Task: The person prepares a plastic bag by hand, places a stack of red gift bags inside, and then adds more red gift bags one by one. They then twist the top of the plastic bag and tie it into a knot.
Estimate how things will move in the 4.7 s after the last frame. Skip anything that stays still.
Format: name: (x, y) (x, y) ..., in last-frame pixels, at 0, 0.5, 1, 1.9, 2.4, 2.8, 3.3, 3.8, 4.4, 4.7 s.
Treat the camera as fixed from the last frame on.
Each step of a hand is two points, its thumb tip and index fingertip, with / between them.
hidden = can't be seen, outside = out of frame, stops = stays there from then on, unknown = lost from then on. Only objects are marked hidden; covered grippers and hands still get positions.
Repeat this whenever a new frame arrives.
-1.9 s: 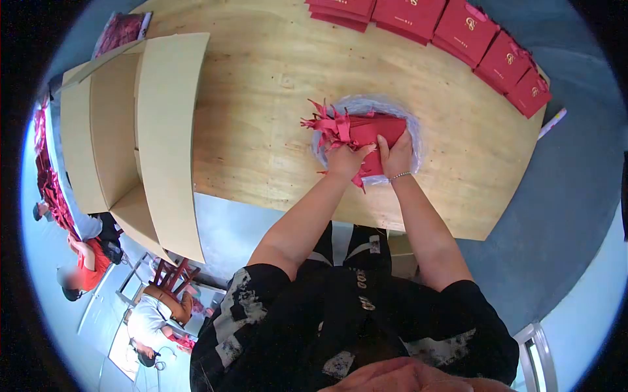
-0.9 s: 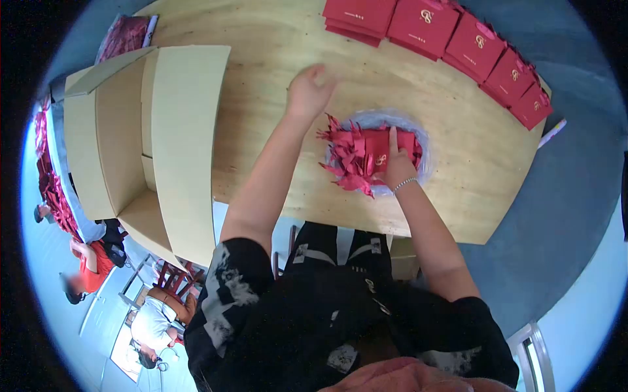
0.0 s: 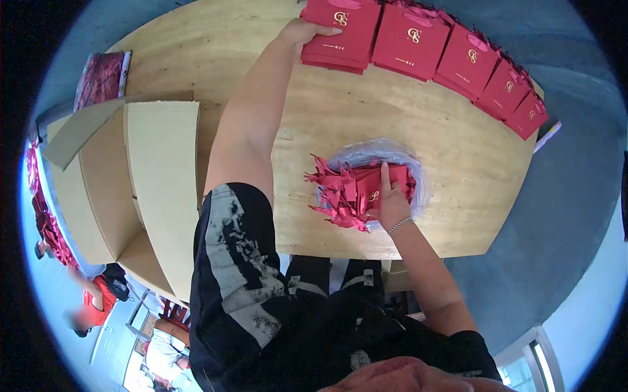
stack of red gift bags: (369, 190) (367, 189) (362, 191) (373, 194) hidden hidden hidden (339, 168) stops
stack of red gift bags: (339, 29) (299, 69) (303, 78) (331, 114) (411, 231) (403, 217) (389, 212) (382, 219) (380, 206) (378, 204)
left hand: (339, 33)/(333, 26) (294, 96)/(285, 68) (303, 102)/(296, 84) (300, 129)/(282, 110) (397, 222)/(404, 196) (388, 208)/(391, 191) (377, 202)/(384, 182) (374, 209)/(375, 174) (380, 200)/(326, 175) (377, 205)/(336, 172)
right hand: (370, 216)/(389, 165) (370, 217)/(389, 164) (368, 215)/(389, 163) (374, 218)/(391, 167) (380, 215)/(389, 184) (377, 219)/(380, 202) (406, 248)/(413, 236) (388, 206)/(417, 173) (389, 199)/(395, 185) (386, 198)/(392, 184)

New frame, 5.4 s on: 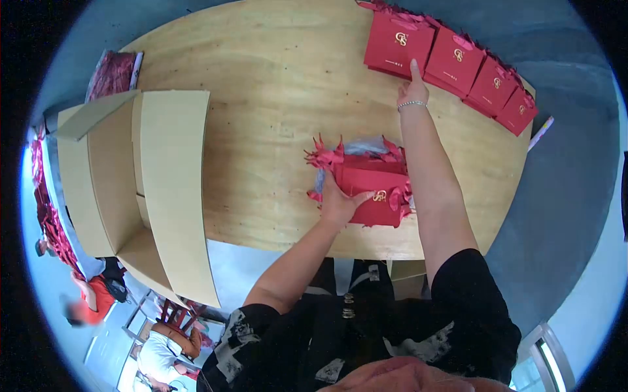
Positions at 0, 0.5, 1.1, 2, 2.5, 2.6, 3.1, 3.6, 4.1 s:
stack of red gift bags: (376, 194) (372, 194) (372, 193) (370, 193) (372, 193) (372, 194) (369, 168) hidden hidden
stack of red gift bags: (398, 44) (393, 42) (385, 34) (369, 39) (340, 65) (339, 64) (351, 227) (371, 204) (382, 206)
left hand: (368, 193)/(337, 165) (371, 194)/(331, 166) (370, 192)/(336, 163) (370, 194)/(329, 166) (369, 196)/(328, 167) (369, 196)/(328, 166) (357, 193)/(357, 176) (324, 189)/(333, 170) (368, 201)/(353, 173)
right hand: (412, 63)/(410, 72) (403, 58)/(407, 63) (393, 39)/(412, 57) (383, 56)/(398, 38) (372, 88)/(379, 62) (374, 84)/(381, 60) (395, 218)/(373, 191) (384, 192)/(373, 174) (390, 200)/(384, 175)

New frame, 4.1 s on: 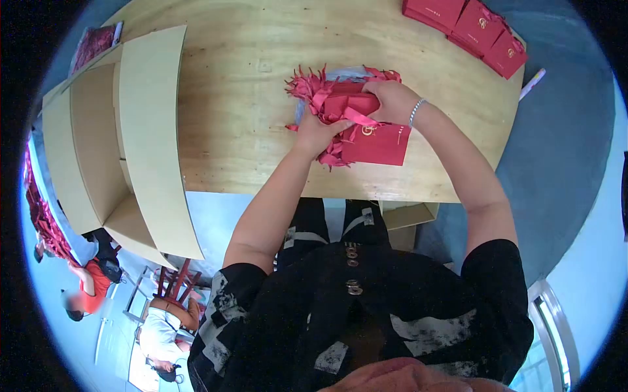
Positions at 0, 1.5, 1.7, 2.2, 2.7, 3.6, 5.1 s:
left hand: (350, 123)/(333, 97) (364, 117)/(356, 103) (364, 116)/(350, 98) (372, 119)/(366, 74) (327, 81)/(322, 71) (376, 120)/(377, 77) outside
right hand: (373, 122)/(366, 97) (381, 107)/(389, 93) (386, 109)/(404, 95) (398, 139)/(413, 131) (371, 148)/(376, 119) (396, 130)/(383, 121) (353, 143)/(370, 101)

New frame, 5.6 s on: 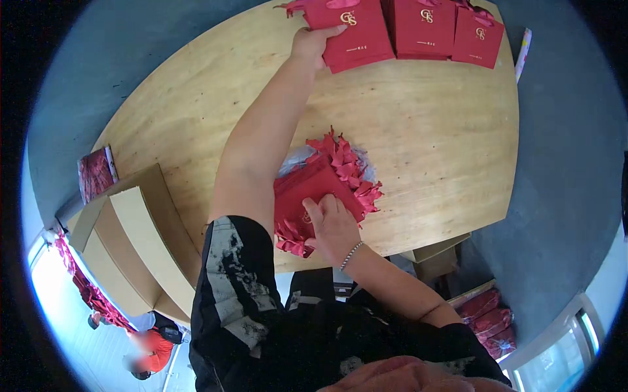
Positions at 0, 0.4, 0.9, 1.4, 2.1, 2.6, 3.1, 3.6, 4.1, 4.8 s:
stack of red gift bags: (312, 203) (309, 201) (306, 205) hidden hidden (274, 242) (274, 242) (274, 242) hidden hidden
stack of red gift bags: (349, 29) (263, 60) (236, 73) (282, 275) (316, 234) (305, 241) (300, 234) (311, 231) (320, 224) (332, 219)
left hand: (343, 25)/(333, 24) (280, 97)/(261, 77) (231, 79)/(224, 70) (248, 266)/(262, 215) (294, 231)/(303, 188) (292, 226)/(291, 178) (287, 223)/(279, 176) (298, 230)/(298, 178) (303, 230)/(303, 186) (308, 232)/(310, 178)
right hand: (309, 242)/(308, 201) (310, 244)/(308, 203) (309, 244)/(307, 201) (308, 240)/(308, 202) (341, 242)/(340, 221) (322, 289)/(310, 268) (324, 256)/(300, 236) (323, 240)/(318, 225) (367, 249)/(362, 246) (427, 29)/(426, 35)

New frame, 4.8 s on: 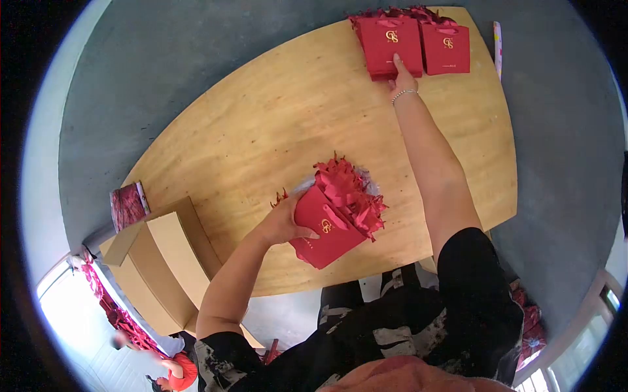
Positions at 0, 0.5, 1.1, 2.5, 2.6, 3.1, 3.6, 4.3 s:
stack of red gift bags: (391, 44) (361, 41) (353, 41) (198, 319) (243, 335) (239, 318) (256, 303) (287, 282)
left hand: (317, 238)/(316, 195) (314, 237)/(312, 190) (313, 237)/(309, 190) (298, 253)/(296, 208) (294, 254)/(296, 214) (277, 251)/(290, 228) (290, 235)/(300, 212) (296, 257)/(278, 200)
right hand: (396, 53)/(399, 58) (379, 62)/(394, 71) (367, 42)/(384, 33) (313, 243)/(270, 200) (305, 294)/(270, 268) (291, 267)/(261, 254) (301, 249)/(267, 236) (311, 241)/(280, 221)

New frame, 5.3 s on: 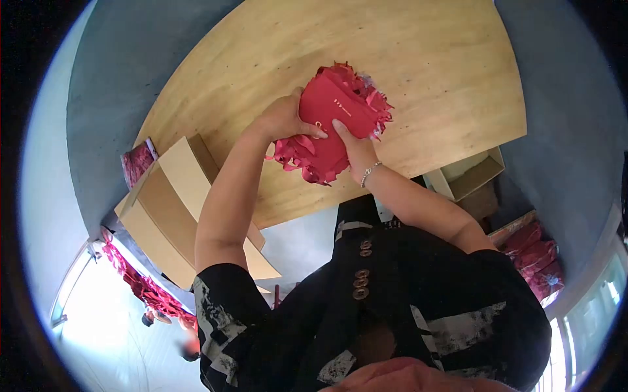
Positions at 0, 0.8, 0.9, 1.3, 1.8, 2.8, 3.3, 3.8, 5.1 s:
clear plastic bag: (366, 81) (366, 81) (373, 86) (370, 84) (373, 80) (309, 77) (379, 90) (384, 125) (362, 94)
left hand: (323, 136)/(310, 93) (330, 136)/(309, 98) (329, 136)/(308, 98) (328, 137)/(306, 98) stops
right hand: (336, 124)/(345, 117) (387, 116)/(386, 107) (386, 88)/(385, 83) (370, 83)/(372, 83) (374, 78)/(375, 76) (319, 66)/(312, 66) (386, 102)/(389, 95) (379, 127)/(380, 118) (384, 122)/(374, 114)

